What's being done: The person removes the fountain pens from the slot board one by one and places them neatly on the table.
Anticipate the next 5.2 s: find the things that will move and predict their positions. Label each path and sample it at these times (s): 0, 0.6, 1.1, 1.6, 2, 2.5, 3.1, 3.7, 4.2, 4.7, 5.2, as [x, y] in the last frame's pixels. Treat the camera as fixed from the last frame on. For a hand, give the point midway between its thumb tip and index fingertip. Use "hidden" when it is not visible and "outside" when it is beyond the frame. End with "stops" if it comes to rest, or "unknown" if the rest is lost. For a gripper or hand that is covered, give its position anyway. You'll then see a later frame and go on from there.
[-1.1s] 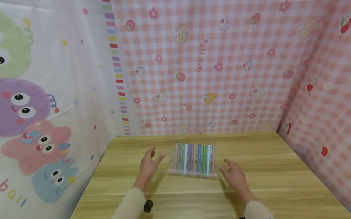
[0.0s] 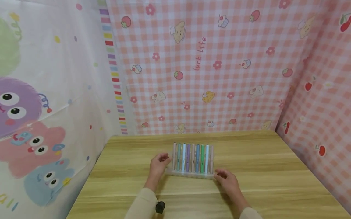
pale pink fountain pen: [174, 156] [174, 156] [174, 156] [172, 153] [161, 153] [155, 160] [152, 164] [152, 165] [154, 166] stops
left hand: [169, 154] [172, 156] [174, 155] [172, 151] [162, 149] [155, 155] [153, 158] [153, 160] [153, 161] [153, 162] [153, 158]

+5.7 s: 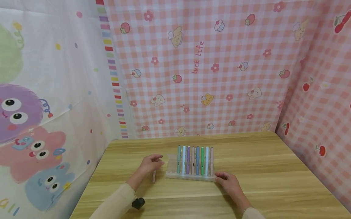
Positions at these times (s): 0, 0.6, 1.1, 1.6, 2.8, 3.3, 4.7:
teal fountain pen: [179, 159] [179, 159] [179, 160] [179, 160] [150, 150] [145, 155] [148, 167]
left hand: [163, 157] [172, 158] [177, 158] [179, 159] [151, 147] [146, 151] [149, 162]

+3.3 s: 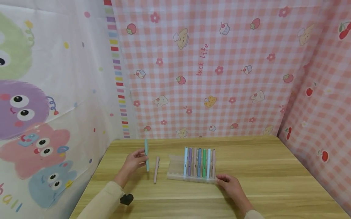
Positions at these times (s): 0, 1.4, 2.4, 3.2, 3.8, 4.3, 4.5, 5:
teal fountain pen: [147, 155] [149, 168] [151, 170] stops
left hand: [148, 151] [151, 163] [152, 165] [150, 165] [151, 163] [151, 162] [150, 161] [154, 156]

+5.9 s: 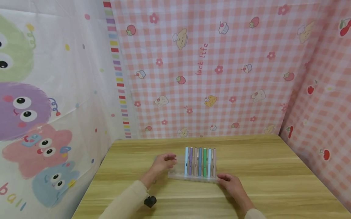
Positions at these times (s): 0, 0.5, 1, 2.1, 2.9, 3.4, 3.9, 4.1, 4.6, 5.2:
light blue fountain pen: [186, 162] [186, 162] [186, 162] [163, 146] [143, 152] [145, 161] [146, 165] stops
left hand: [175, 157] [183, 160] [186, 160] [164, 144] [145, 149] [146, 156] [148, 160] [148, 161] stops

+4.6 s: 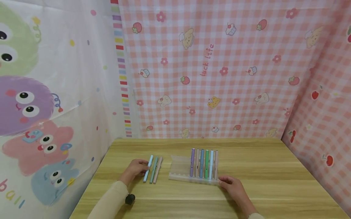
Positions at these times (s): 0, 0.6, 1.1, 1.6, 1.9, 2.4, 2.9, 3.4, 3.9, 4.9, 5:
purple fountain pen: [192, 162] [192, 162] [192, 162] [192, 162] [192, 162] [192, 162] [192, 162] [192, 163] [192, 162] [170, 151] [166, 151]
left hand: [150, 163] [148, 163] [148, 163] [149, 159] [156, 155] [175, 157] [187, 161] [190, 161] [191, 162] [170, 149] [167, 148]

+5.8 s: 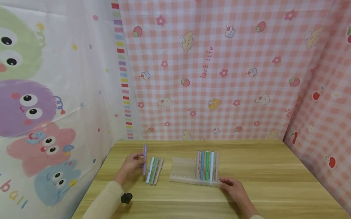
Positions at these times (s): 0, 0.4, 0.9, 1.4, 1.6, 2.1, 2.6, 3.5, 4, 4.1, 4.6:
purple fountain pen: [145, 160] [144, 166] [144, 169] [144, 169] [145, 169] [146, 170] [148, 167] stops
left hand: [146, 156] [145, 161] [145, 164] [147, 164] [147, 165] [147, 165] [147, 163] [163, 158] [173, 159] [175, 159] [185, 161]

